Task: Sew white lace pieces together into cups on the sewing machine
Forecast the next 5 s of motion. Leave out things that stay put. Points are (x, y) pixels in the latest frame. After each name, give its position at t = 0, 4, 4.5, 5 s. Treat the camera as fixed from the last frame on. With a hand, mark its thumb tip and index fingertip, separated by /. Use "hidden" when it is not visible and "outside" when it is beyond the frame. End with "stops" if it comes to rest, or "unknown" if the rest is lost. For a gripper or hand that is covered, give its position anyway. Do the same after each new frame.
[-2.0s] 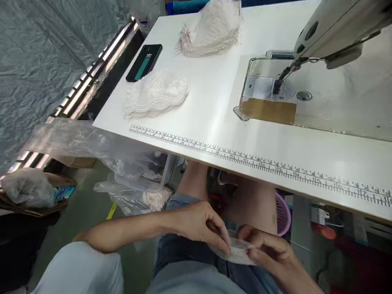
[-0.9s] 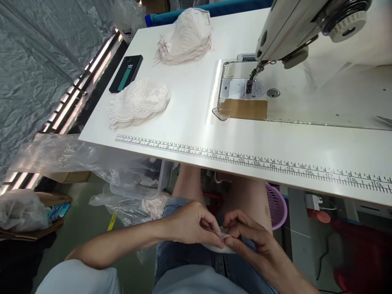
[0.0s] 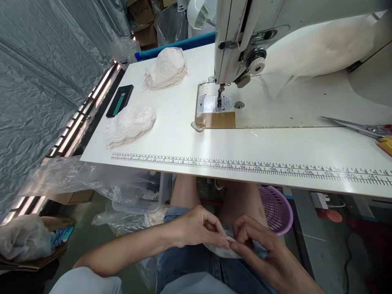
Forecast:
sewn white lace cup: (225, 246) hidden (151, 74) (172, 70)

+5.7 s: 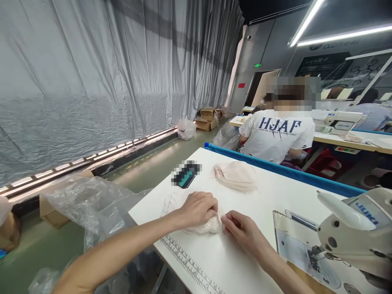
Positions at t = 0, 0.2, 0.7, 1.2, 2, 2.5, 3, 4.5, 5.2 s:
white lace piece: (205, 224) (205, 220) (200, 206) (163, 203) (162, 235) (160, 243) (212, 237) outside (296, 287)
white lace piece: hidden hidden hidden (200, 207) (201, 208) (210, 206) hidden outside outside
left hand: (215, 211)/(216, 217) (213, 208)/(213, 212) (213, 193)/(206, 194) (159, 197)/(161, 184) (164, 227)/(164, 212) (162, 232)/(166, 214) (254, 255)/(248, 244) outside outside
right hand: (222, 215)/(230, 230) (224, 210)/(232, 228) (222, 207)/(222, 213) (220, 213)/(226, 223) (219, 211)/(223, 220) (233, 195)/(235, 202) unknown

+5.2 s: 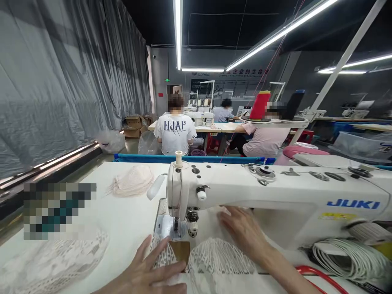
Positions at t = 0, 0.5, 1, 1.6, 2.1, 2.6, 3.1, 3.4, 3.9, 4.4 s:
sheer white mesh piece: (214, 220) (256, 271) outside hidden hidden hidden hidden hidden hidden outside
left hand: outside/(185, 289) (265, 259)/(258, 259) (248, 293)/(232, 271) unknown

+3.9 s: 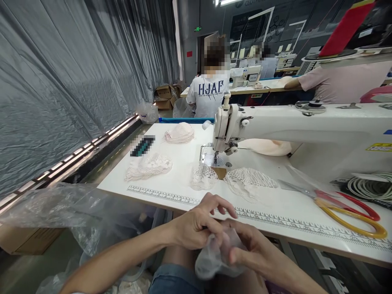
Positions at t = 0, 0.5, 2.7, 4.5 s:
sheer white mesh piece: (219, 255) (256, 219) (255, 163) (255, 163)
sheer white mesh piece: hidden hidden (306, 174) (191, 182)
left hand: (226, 245)/(213, 257) (245, 209)/(240, 205) (280, 160)/(294, 149) (195, 165)/(192, 170)
right hand: (226, 251)/(220, 242) (269, 206)/(278, 225) (351, 177)/(337, 185) unknown

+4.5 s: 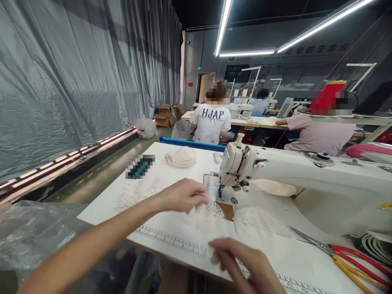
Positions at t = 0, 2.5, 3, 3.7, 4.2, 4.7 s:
sheer white mesh piece: (202, 227) (205, 222) stops
left hand: (208, 204)/(203, 210) (215, 201)/(212, 204) stops

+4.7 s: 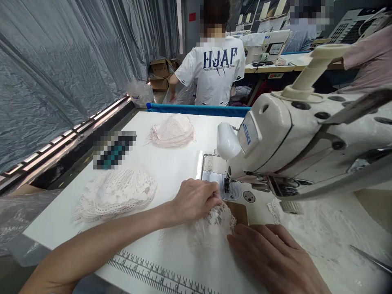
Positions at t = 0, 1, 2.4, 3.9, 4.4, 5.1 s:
white lace piece: (217, 222) (217, 220) (213, 209) (215, 179) stops
sheer white mesh piece: (197, 237) (198, 234) (202, 219) (200, 173) (203, 175) (203, 173)
right hand: (255, 257)/(231, 241) (253, 249)/(232, 243) (228, 235)/(223, 209) (236, 230)/(230, 209) (239, 224)/(229, 203) (240, 225)/(230, 207)

